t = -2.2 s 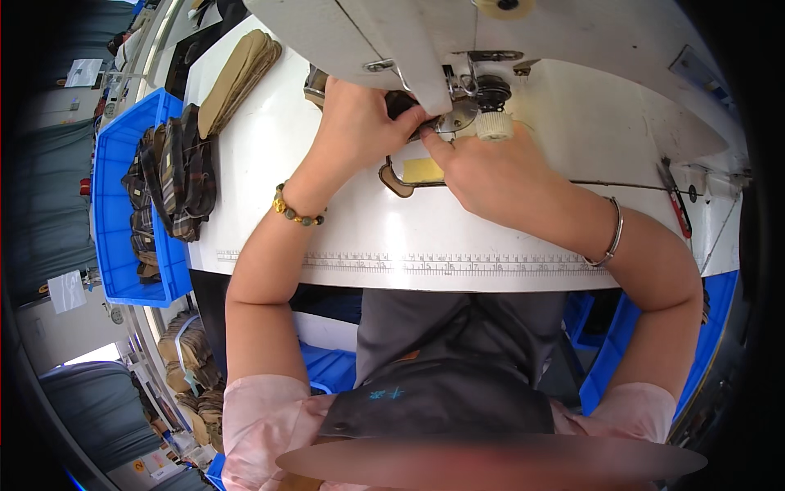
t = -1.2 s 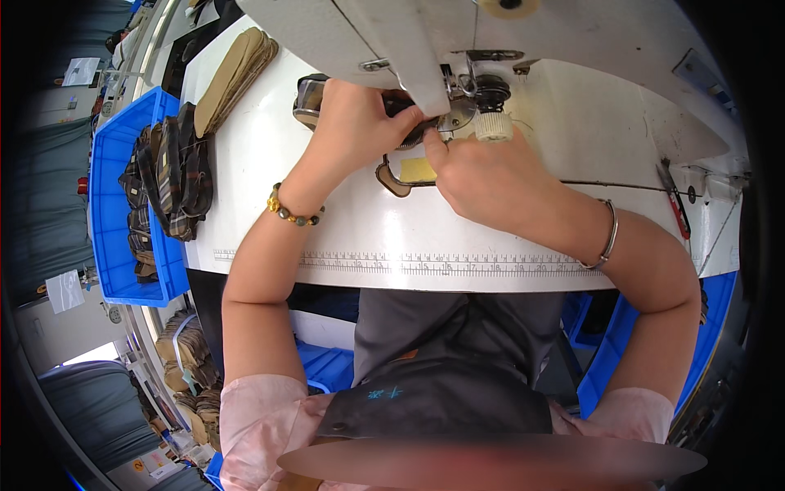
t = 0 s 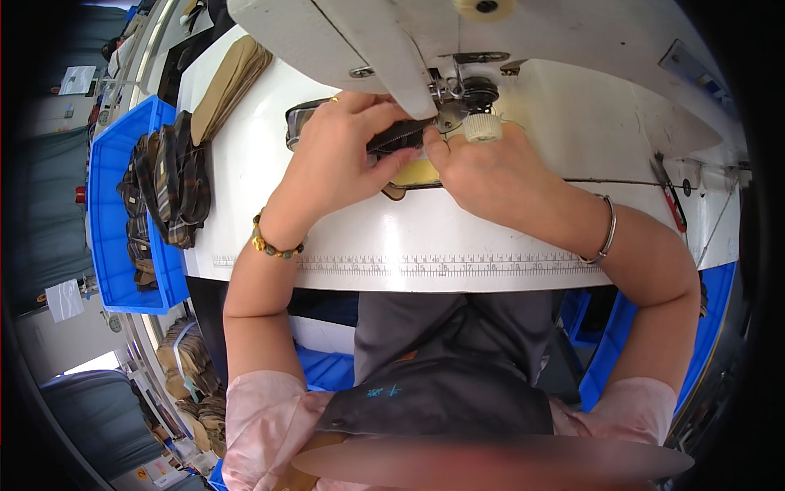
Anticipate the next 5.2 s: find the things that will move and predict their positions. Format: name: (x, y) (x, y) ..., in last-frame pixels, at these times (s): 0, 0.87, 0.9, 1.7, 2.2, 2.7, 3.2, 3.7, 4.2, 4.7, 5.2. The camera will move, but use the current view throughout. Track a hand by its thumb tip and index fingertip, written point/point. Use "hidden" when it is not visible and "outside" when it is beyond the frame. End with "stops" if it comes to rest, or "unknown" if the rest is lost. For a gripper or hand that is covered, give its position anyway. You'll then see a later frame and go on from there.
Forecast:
plaid zippered pouch with tan lining: (363, 125) (353, 117) (354, 117) (350, 130) (359, 120) (358, 133) (359, 127) (359, 138) (357, 131) (356, 138) (359, 144)
left hand: (407, 140)/(404, 109) (397, 152)/(428, 131) (398, 151)/(427, 131) (412, 143)/(434, 121) (382, 129)/(379, 123) (410, 150)/(420, 130) (395, 118)/(393, 107) (405, 155)/(424, 131) (407, 146)/(429, 135) (410, 136)/(418, 132) (405, 130)/(410, 123)
right hand: (449, 167)/(452, 159) (456, 175)/(458, 167) (455, 174)/(457, 165) (466, 161)/(466, 160) (459, 154)/(459, 150) (457, 157)/(458, 154) (461, 158)/(441, 142) (457, 162)/(455, 160) (456, 163)/(454, 158) (455, 167)/(457, 167) (461, 164)/(459, 162)

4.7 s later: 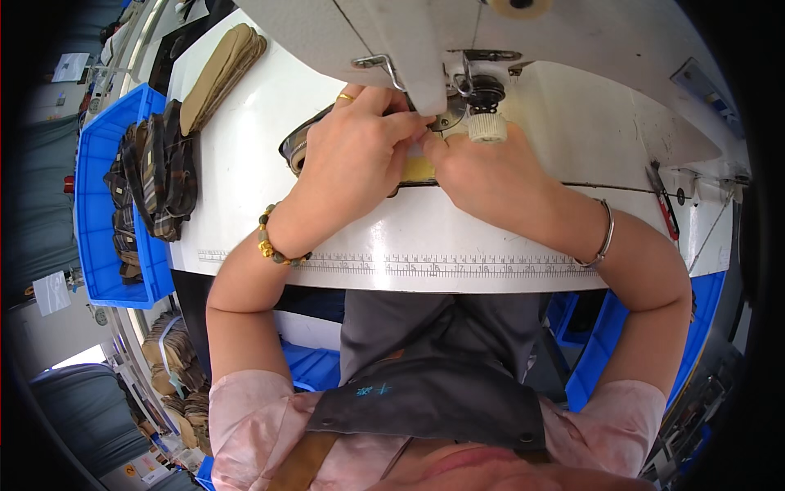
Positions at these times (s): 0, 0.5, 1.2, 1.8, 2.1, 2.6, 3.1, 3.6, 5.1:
plaid zippered pouch with tan lining: (348, 133) (351, 138) (360, 151) (374, 171) (381, 175) (398, 181) (387, 166) (393, 169) (402, 177)
left hand: (404, 132)/(412, 128) (399, 125)/(404, 118) (396, 134)/(402, 121) (412, 147)/(416, 122) (412, 142)/(416, 118) (403, 130)/(406, 122) (400, 197)/(375, 193) (402, 144)/(412, 122) (403, 172)/(427, 150)
right hand: (448, 165)/(451, 165) (454, 162)/(453, 161) (448, 161)/(451, 158) (451, 159)/(455, 160) (451, 157)/(456, 159) (456, 154)/(459, 158) (436, 172)/(441, 167) (439, 177)/(447, 174) (442, 227)/(448, 209)

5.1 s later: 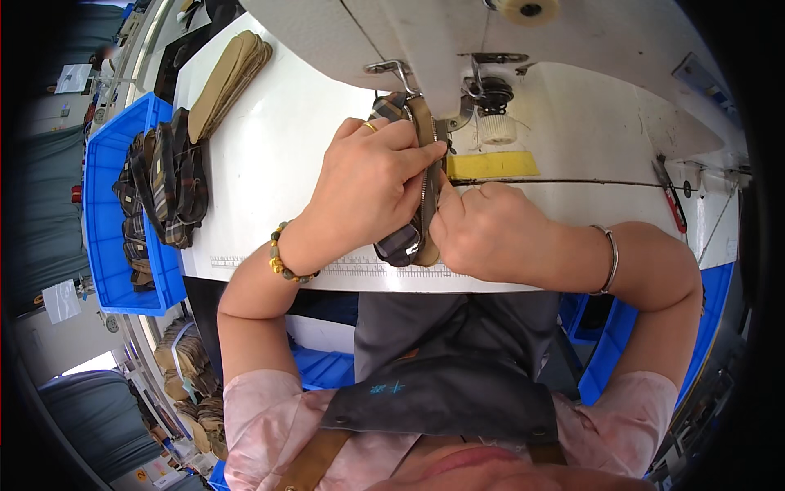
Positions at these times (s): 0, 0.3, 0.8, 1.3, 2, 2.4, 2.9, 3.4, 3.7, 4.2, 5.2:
plaid zippered pouch with tan lining: (412, 179) (413, 179) (405, 158) (405, 155) (399, 127) (409, 127) (400, 116) (391, 103) (382, 102) (382, 105) (398, 103)
left hand: (413, 174)/(436, 152) (414, 173)/(435, 151) (416, 195)/(433, 170) (417, 199)/(439, 176) (417, 149)/(429, 135) (415, 167)/(431, 161) (418, 143)/(433, 136) (406, 147)/(424, 118) (405, 158)/(431, 122) (401, 156)/(416, 116) (417, 151)/(427, 138)
right hand: (453, 228)/(459, 210) (456, 224)/(457, 205) (461, 241)/(467, 228) (461, 245)/(466, 229) (462, 205)/(450, 170) (461, 235)/(453, 207) (457, 208)/(446, 177) (453, 193)/(442, 166) (456, 193)/(443, 164) (454, 182)/(443, 156) (454, 199)/(448, 179)

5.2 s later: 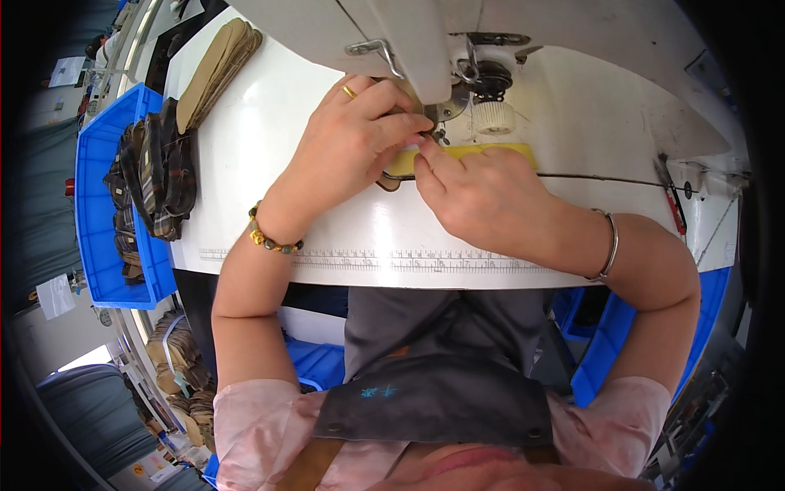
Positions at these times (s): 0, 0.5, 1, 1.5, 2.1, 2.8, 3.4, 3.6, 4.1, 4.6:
plaid zippered pouch with tan lining: (390, 91) (386, 84) (387, 77) (385, 78) (375, 67) (376, 64) (375, 66) (371, 75) (369, 72) (371, 62)
left hand: (409, 141)/(420, 127) (398, 147)/(420, 123) (397, 121)/(418, 103) (377, 135)/(402, 106) (379, 112)/(402, 96) (384, 115)/(402, 113) (403, 112)/(404, 91) (399, 110)/(399, 97) (395, 124)/(412, 96) (386, 128)/(412, 95)
right hand: (447, 191)/(441, 170) (446, 176)/(432, 152) (446, 163)/(437, 144) (453, 122)/(445, 116) (451, 121)/(445, 109) (452, 107)/(438, 95) (478, 122)/(453, 104) (477, 130)/(451, 109) (474, 131)/(444, 103) (462, 122)/(449, 109)

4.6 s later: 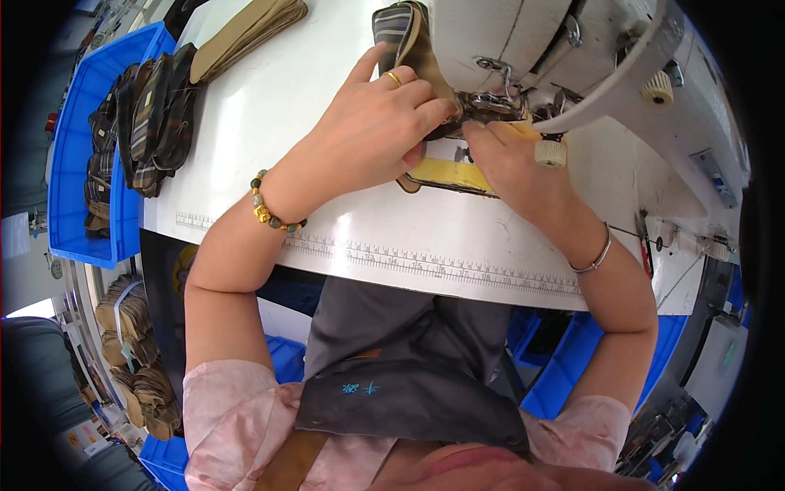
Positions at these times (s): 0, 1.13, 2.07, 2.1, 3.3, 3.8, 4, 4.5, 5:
plaid zippered pouch with tan lining: (417, 68) (415, 73) (412, 78) (412, 80) (417, 81) (409, 85) (408, 85) (402, 85) (395, 87)
left hand: (413, 132)/(447, 109) (417, 114)/(449, 114) (427, 133)/(449, 128) (427, 134)/(448, 128) (400, 123)/(457, 113) (410, 135)/(452, 125) (413, 133)/(451, 123) (417, 133)/(451, 117) (422, 134)/(453, 113)
right hand: (481, 146)/(474, 131) (484, 144)/(479, 143) (487, 169)/(482, 158) (486, 169)/(482, 159) (477, 166)/(476, 157) (472, 163)/(464, 147) (473, 164)/(465, 147) (476, 165)/(474, 160) (480, 161)/(479, 159)

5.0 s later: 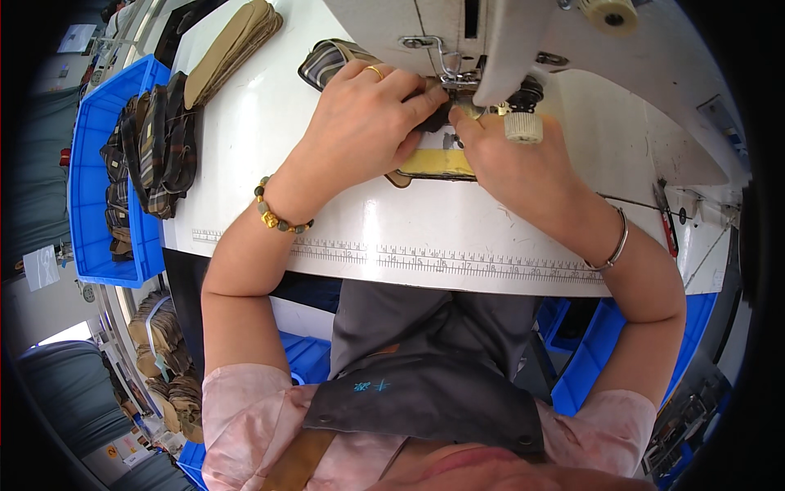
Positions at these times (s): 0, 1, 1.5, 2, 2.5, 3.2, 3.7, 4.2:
plaid zippered pouch with tan lining: (373, 83) (355, 85) (356, 93) (366, 96) (365, 99) (351, 93) (341, 188) (670, 333)
left hand: (410, 126)/(436, 99) (414, 131)/(429, 114) (414, 134)/(434, 114) (407, 138)/(431, 112) (408, 125)/(429, 109) (405, 115)/(424, 96) (394, 246)/(415, 235) (354, 237)/(365, 235)
right hand: (474, 145)/(474, 142) (475, 155)/(479, 156) (479, 153)/(480, 157) (476, 173)/(481, 168) (476, 165)/(481, 158) (477, 161)/(480, 155) (439, 204)/(441, 202) (664, 391)/(677, 371)

